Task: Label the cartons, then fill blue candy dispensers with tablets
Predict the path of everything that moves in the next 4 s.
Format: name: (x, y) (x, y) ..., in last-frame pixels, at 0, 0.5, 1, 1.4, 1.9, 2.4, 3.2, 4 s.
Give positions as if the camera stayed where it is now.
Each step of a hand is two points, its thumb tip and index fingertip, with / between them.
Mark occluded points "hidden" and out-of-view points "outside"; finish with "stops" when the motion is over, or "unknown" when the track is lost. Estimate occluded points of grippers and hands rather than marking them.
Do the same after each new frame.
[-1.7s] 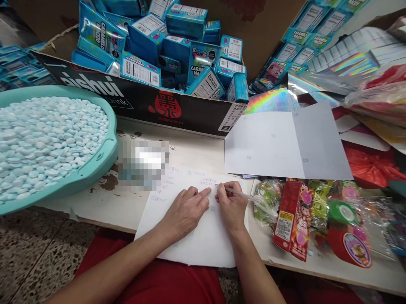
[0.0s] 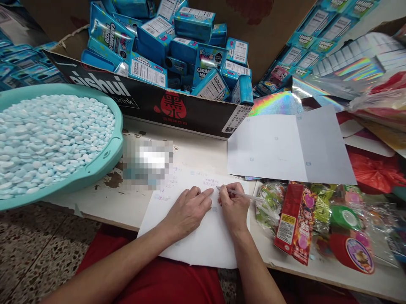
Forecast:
white sheet with handwriting: (195, 219) (195, 219) (195, 219) (195, 219) (195, 219) (195, 219) (197, 225) (203, 229)
slim translucent pen: (242, 194) (251, 196) (256, 278) (239, 285) (219, 283) (190, 290) (237, 294) (262, 297)
left hand: (206, 205)/(206, 205) (204, 219)/(207, 213) (182, 271)/(183, 263) (179, 270)/(181, 263) (178, 279)/(183, 276) (163, 276)/(166, 272) (123, 256)/(119, 275) (140, 265)/(138, 278)
right hand: (223, 185)/(225, 192) (235, 186)/(235, 186) (225, 263)/(225, 260) (202, 275)/(203, 272) (183, 284)/(186, 280) outside/(184, 290) (217, 303)/(222, 288) (243, 294)/(243, 295)

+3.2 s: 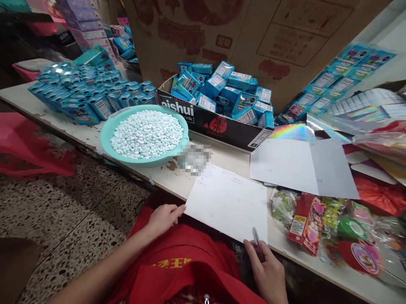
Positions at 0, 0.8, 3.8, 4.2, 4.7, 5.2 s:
white sheet with handwriting: (228, 203) (231, 210) hidden (293, 152) (290, 154) (288, 158)
slim translucent pen: (258, 244) (276, 258) hidden (306, 168) (299, 174) (269, 190)
left hand: (185, 206)/(178, 219) (193, 214)/(188, 226) (203, 184)/(202, 182) stops
right hand: (245, 243)/(246, 245) (262, 250)/(260, 261) unknown

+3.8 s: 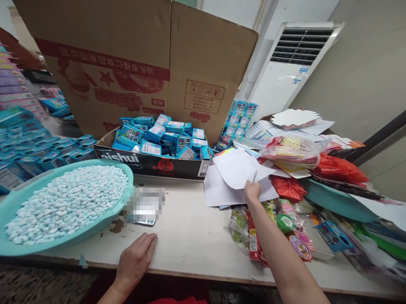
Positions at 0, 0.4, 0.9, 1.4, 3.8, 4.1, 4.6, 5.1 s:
slim translucent pen: hidden (241, 186) (237, 194) (222, 218) hidden hidden hidden hidden
blue candy dispenser: hidden hidden hidden hidden (209, 135) (191, 176) (190, 207) (195, 205)

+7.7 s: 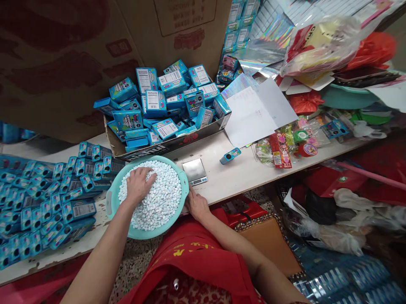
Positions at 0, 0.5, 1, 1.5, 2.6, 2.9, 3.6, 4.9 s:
blue candy dispenser: (230, 156) (230, 156) (230, 156) (229, 158) (180, 182) (163, 191) (156, 189) (165, 184)
handful of pale blue tablets: hidden hidden hidden hidden (118, 195) (110, 202) (108, 203) hidden
left hand: (154, 173)/(153, 171) (153, 174)/(152, 172) (152, 173)/(152, 171) (152, 176)/(151, 176) (110, 183)/(116, 187) (97, 185)/(104, 190) (95, 182)/(105, 188) (82, 187)/(99, 184)
right hand: (187, 202)/(186, 190) (186, 192)/(182, 187) (189, 182)/(182, 178) (232, 165)/(228, 151) (158, 194)/(167, 179) (145, 203)/(146, 192) (137, 202)/(137, 191) (136, 202)/(139, 187)

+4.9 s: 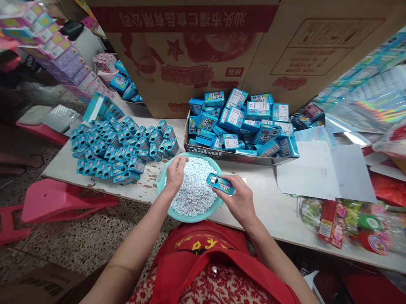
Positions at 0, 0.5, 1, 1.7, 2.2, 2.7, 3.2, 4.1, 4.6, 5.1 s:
blue candy dispenser: (220, 184) (226, 192) (212, 190) (199, 184) (201, 183) (200, 182) (203, 181) (242, 179) stops
left hand: (182, 156)/(186, 159) (201, 178)/(199, 177) (185, 164)/(187, 170) (185, 159)/(189, 168) (187, 154)/(190, 162) (191, 155)/(191, 161) (193, 155)/(195, 159) (204, 178)/(199, 170) (202, 179)/(200, 170) (198, 175)/(198, 172)
right hand: (211, 187)/(216, 177) (219, 193)/(223, 187) (207, 193)/(211, 185) (196, 189)/(197, 181) (198, 185)/(200, 178) (198, 185)/(200, 177) (200, 183)/(202, 177) (241, 176)/(245, 173) (237, 147)/(234, 137) (226, 150)/(221, 132)

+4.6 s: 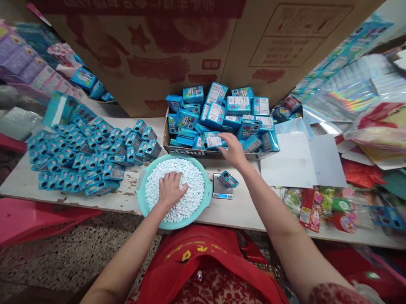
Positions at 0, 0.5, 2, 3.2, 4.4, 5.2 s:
blue candy dispenser: (213, 141) (208, 141) (219, 207) (214, 214) (194, 207) (179, 195)
handful of pale blue tablets: hidden hidden (169, 175) (164, 176) (155, 193) (160, 189)
left hand: (184, 183)/(182, 174) (181, 178)/(181, 175) (170, 164)/(172, 165) (167, 169)/(165, 168) (153, 177)/(155, 183) (158, 171)/(162, 178)
right hand: (219, 147)/(215, 136) (209, 150)/(203, 131) (216, 214)/(225, 200) (211, 221)/(220, 205) (179, 213)/(189, 195) (170, 200)/(175, 189)

